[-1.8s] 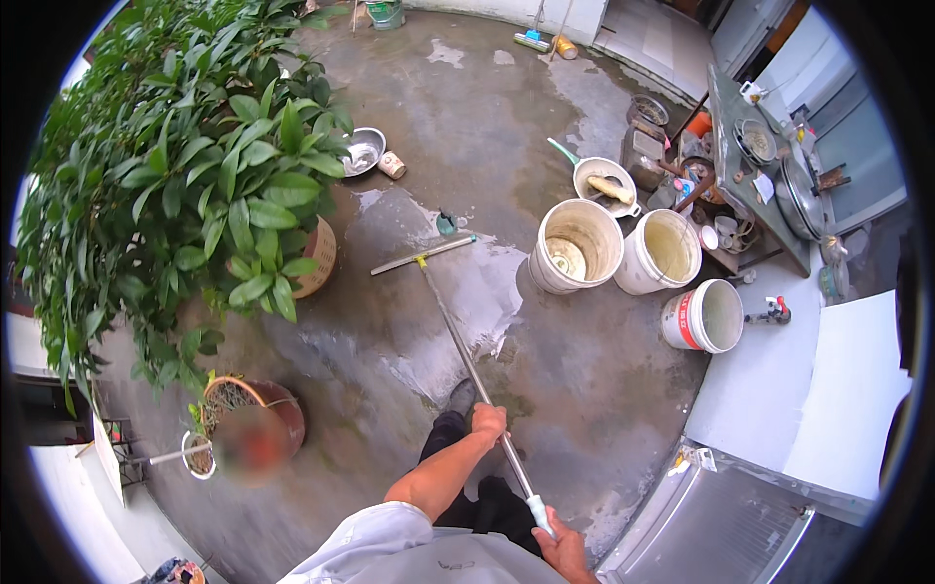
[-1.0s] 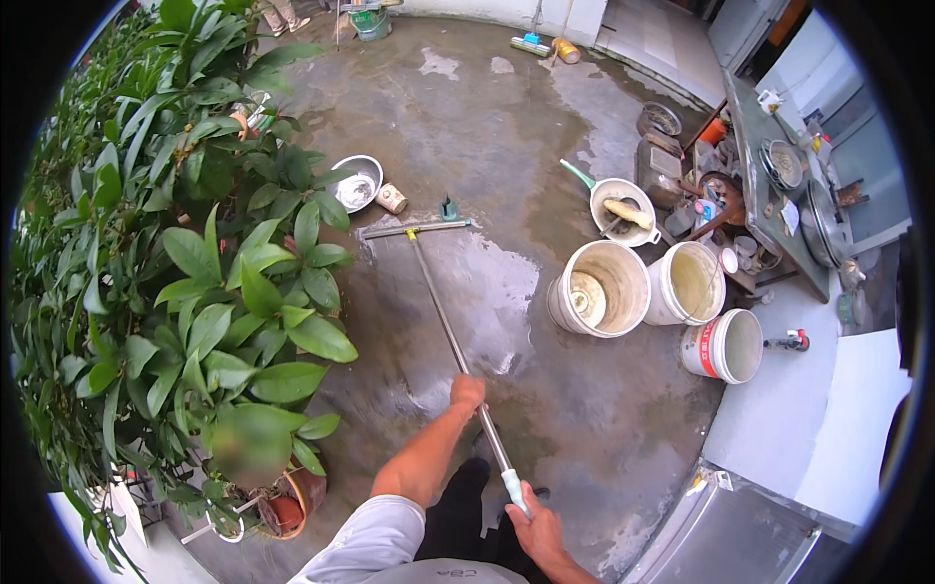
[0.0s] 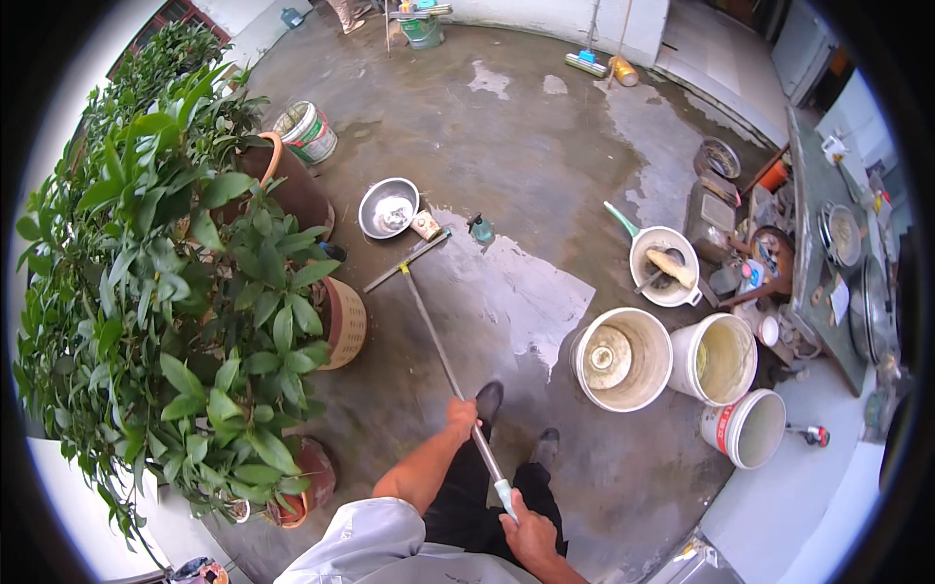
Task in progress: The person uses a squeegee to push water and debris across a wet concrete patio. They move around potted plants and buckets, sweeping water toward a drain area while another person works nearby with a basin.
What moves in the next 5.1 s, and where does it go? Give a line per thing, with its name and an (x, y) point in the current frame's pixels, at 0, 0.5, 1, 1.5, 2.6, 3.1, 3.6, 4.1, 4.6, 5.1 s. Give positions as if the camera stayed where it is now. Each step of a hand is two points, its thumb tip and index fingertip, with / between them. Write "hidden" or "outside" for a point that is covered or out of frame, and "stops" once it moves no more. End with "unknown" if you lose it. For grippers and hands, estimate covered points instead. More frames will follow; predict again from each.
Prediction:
long-handled floor squeegee: (444, 361) (416, 268) (407, 229) (431, 274) (532, 222) (561, 185) (506, 71) (542, 94) (469, 29) (490, 25)
stainless steel basin: (389, 209) (380, 187) (375, 152) (374, 159) stops
small white plastic cup: (425, 225) (401, 147) (394, 132) (416, 144) (416, 144) (468, 87) (419, 22) (395, 71) stops
left hand: (474, 399)/(470, 403) (448, 316)/(445, 320) (432, 258)/(431, 265) (468, 300)/(465, 309) (621, 319)/(603, 319) (625, 236)/(623, 244) (557, 103)/(556, 108) (604, 123)/(607, 130) (503, 37)/(511, 46) (528, 11)/(536, 14)
right hand: (502, 520)/(517, 493) (474, 410)/(488, 380) (456, 334)/(466, 306) (523, 401)/(526, 369) (698, 495)/(709, 463) (709, 316)/(708, 318) (596, 104)/(595, 98) (682, 117)/(686, 127) (531, 19)/(535, 21) outside

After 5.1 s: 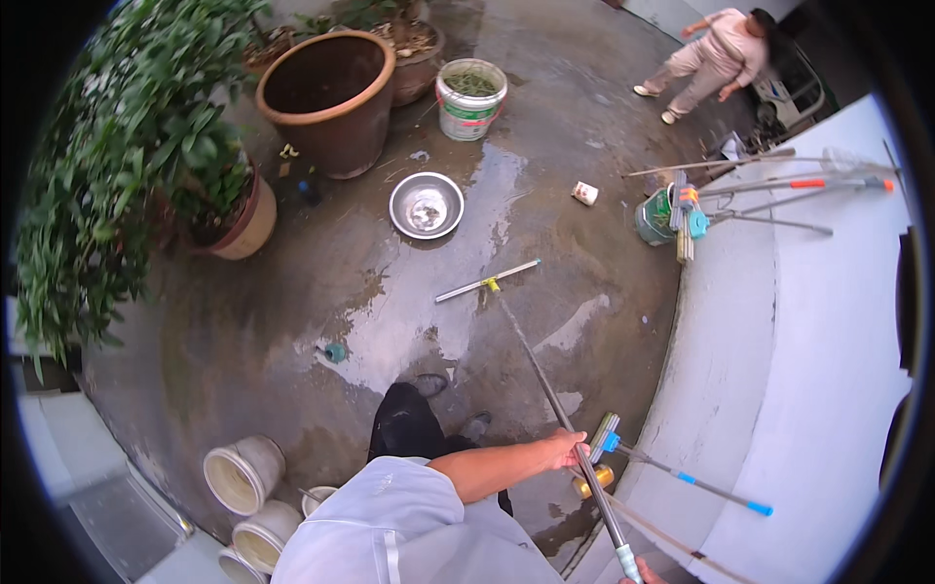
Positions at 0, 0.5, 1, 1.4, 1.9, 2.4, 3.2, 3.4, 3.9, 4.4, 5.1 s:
long-handled floor squeegee: (545, 383) (544, 278) (450, 249) (407, 268) (431, 302) (565, 250) (419, 256) (405, 248) (490, 205) (502, 205) (478, 174)
stainless steel basin: (427, 206) (427, 206) (303, 222) (240, 275) (253, 278) (272, 289) stops
left hand: (588, 432)/(585, 440) (574, 274)/(585, 280) (502, 242)/(509, 244) (464, 254)/(469, 261) (471, 291)/(479, 296) (611, 246)/(613, 253) (442, 264)/(444, 269) (429, 260)/(435, 263) (537, 222)/(535, 231) (550, 228)/(543, 234) (508, 220)/(499, 219)
right hand: outside/(635, 572) (688, 407)/(685, 368) (681, 277)/(650, 257) (653, 245)/(616, 224) (634, 280)/(608, 266) (764, 271)/(750, 246) (580, 295)/(563, 276) (565, 274)/(545, 255) (681, 235)/(668, 214) (685, 256)/(678, 248) (588, 251)/(587, 234)

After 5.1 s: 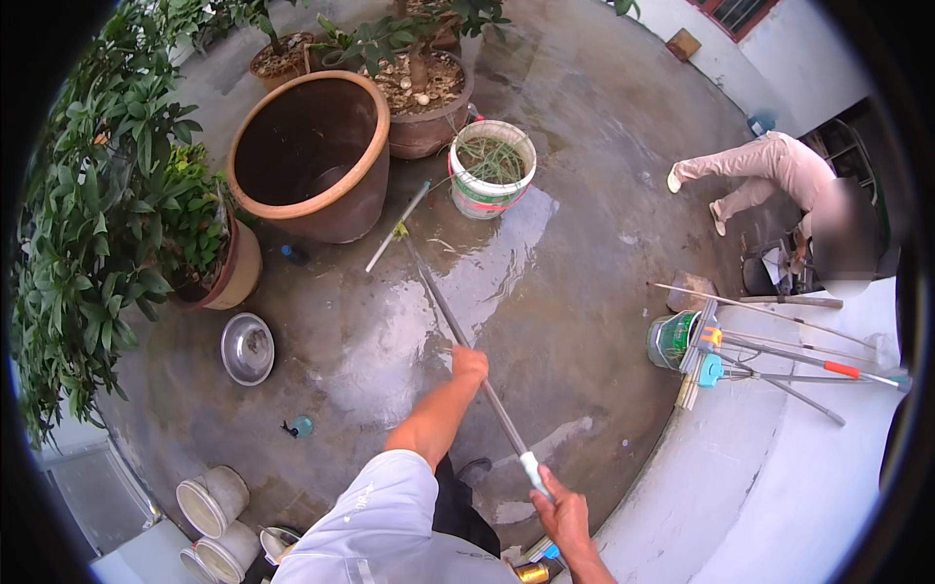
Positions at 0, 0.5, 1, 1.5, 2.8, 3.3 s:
long-handled floor squeegee: (451, 321) (533, 408) (450, 417) (628, 467) (606, 469) (529, 369)
left hand: (483, 358)/(474, 354) (567, 452)/(557, 448) (478, 428)/(471, 430) (646, 468)/(642, 473) (630, 482)/(622, 482) (540, 381)/(542, 387)
right hand: (535, 494)/(543, 470) outside/(633, 577) (566, 560)/(566, 537) outside/(716, 570) outside/(692, 574) (624, 507)/(631, 486)

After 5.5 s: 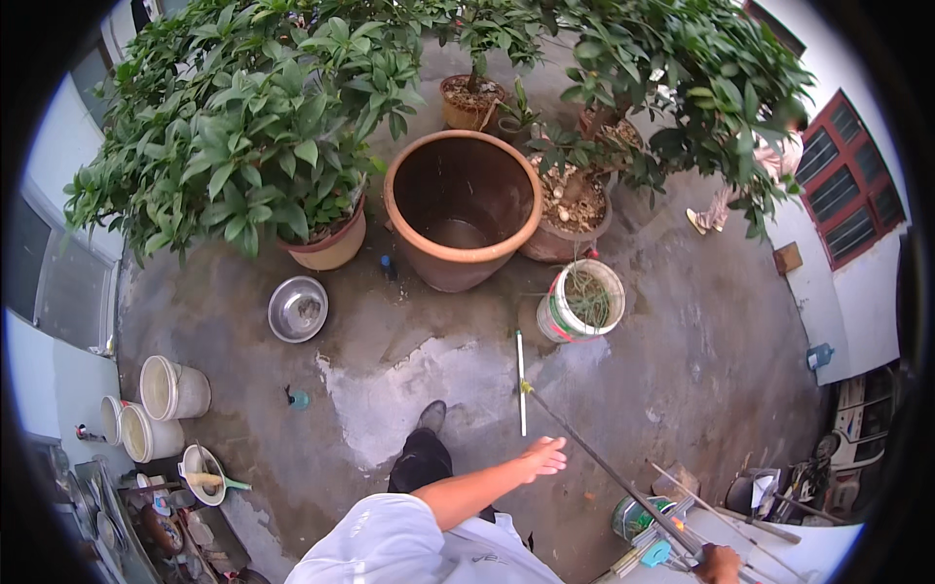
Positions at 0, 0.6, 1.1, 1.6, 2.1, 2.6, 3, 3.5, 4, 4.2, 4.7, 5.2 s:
long-handled floor squeegee: (599, 461) (576, 435) (566, 434) (528, 439) (536, 443) (564, 455) (562, 466) (581, 447) (559, 378) (548, 340) (527, 283) (520, 253)
large empty brown ceramic pot: (462, 207) (462, 207) (463, 212) (457, 210) (446, 225) (425, 265) (414, 306) (395, 354) stops
left hand: (565, 438)/(561, 447) (453, 275)/(429, 255) (435, 278)/(440, 259) (434, 271)/(435, 271) (438, 292)/(438, 292) (403, 345)/(404, 344) (370, 387)/(369, 386) (351, 442)/(351, 440) (554, 443)/(538, 432) (596, 392)/(593, 402) (575, 313)/(574, 321) (559, 274)/(561, 280)
right hand: (694, 567)/(706, 550) (644, 523)/(651, 517) (634, 544)/(645, 530) (526, 577)/(547, 570) (545, 580)/(568, 570) (603, 562)/(616, 556) (589, 567)/(602, 559) (637, 548)/(648, 532) (617, 489)/(625, 472) (613, 457)/(619, 441) (687, 422)/(685, 401) (675, 345)/(674, 332)

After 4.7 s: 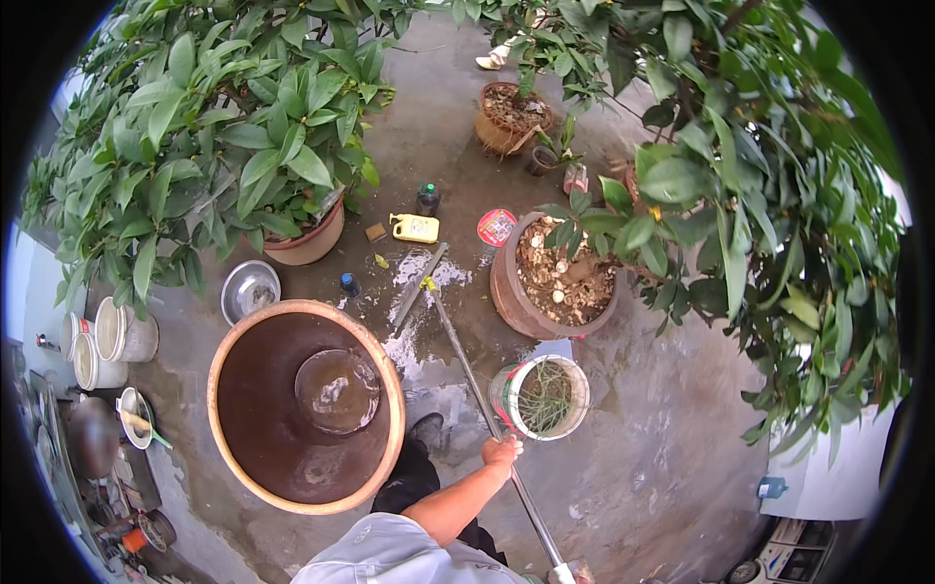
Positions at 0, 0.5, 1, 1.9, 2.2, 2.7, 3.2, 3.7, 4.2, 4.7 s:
long-handled floor squeegee: (473, 385) (477, 350) (462, 336) (476, 341) (475, 340) (468, 326) (463, 303) (462, 259) (450, 280) (475, 378)
yellow plastic jug: (415, 228) (415, 228) (415, 228) (415, 228) (415, 228) (412, 219) (426, 197) (437, 168) stops
dark bottle with green cap: (428, 200) (428, 200) (428, 200) (428, 200) (428, 200) (428, 200) (436, 171) (456, 151) stops
left hand: (516, 433)/(510, 441) (517, 382)/(517, 390) (500, 360)/(501, 366) (509, 381)/(508, 389) (505, 380)/(507, 386) (492, 363)/(491, 370) (482, 331)/(478, 339) (482, 278)/(474, 281) (477, 327)/(467, 328) (502, 427)/(489, 424)
right hand: outside/(575, 579) (588, 540)/(598, 521) (595, 513)/(606, 489) (572, 539)/(581, 512) (570, 531)/(577, 506) (539, 506)/(553, 504) (506, 472)/(522, 470) (494, 398)/(513, 372) (522, 436)/(529, 404) (542, 547)/(548, 538)

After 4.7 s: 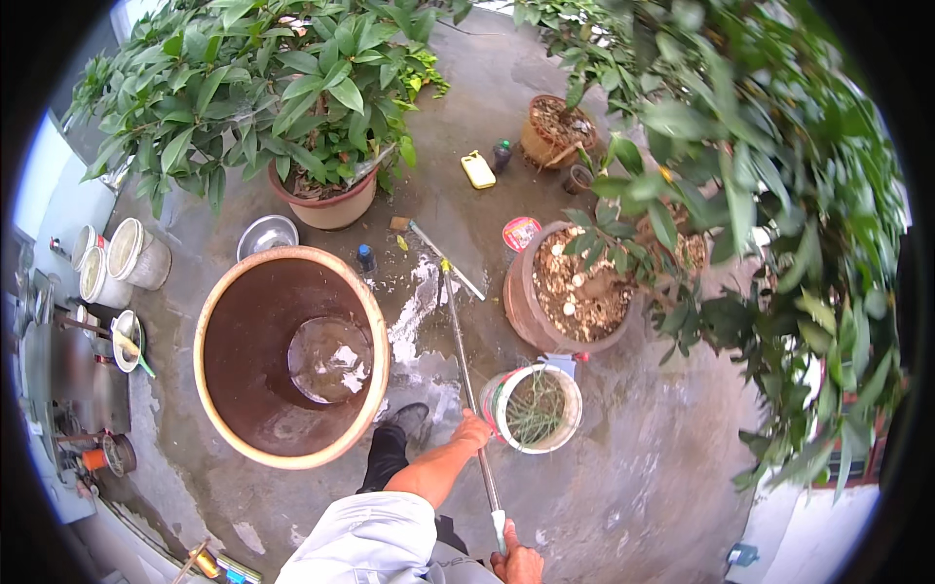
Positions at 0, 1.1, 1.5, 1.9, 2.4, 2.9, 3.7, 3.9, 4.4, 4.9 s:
long-handled floor squeegee: (463, 365) (431, 246) (464, 279) (465, 283) (482, 288) (484, 281) (464, 352) (461, 403) (451, 452) (430, 366)
small brown square block: (399, 223) (399, 223) (399, 223) (399, 223) (399, 223) (395, 234) (406, 263) (409, 298) (415, 383) hidden
left hand: (482, 424)/(469, 418) (442, 279)/(427, 275) (493, 319)/(481, 323) (503, 325)/(488, 328) (538, 334)/(521, 339) (533, 318)/(515, 324) (495, 389)/(475, 389) (484, 440)/(467, 436) (470, 506)/(456, 499) (431, 404)/(422, 398)
right hand: (496, 556)/(504, 549) (444, 378)/(465, 348) (534, 433)/(540, 401) (550, 436)/(554, 401) (613, 440)/(609, 398) (620, 427)/(610, 382) (524, 543)/(538, 495) outside/(518, 553) outside (413, 551)/(433, 518)

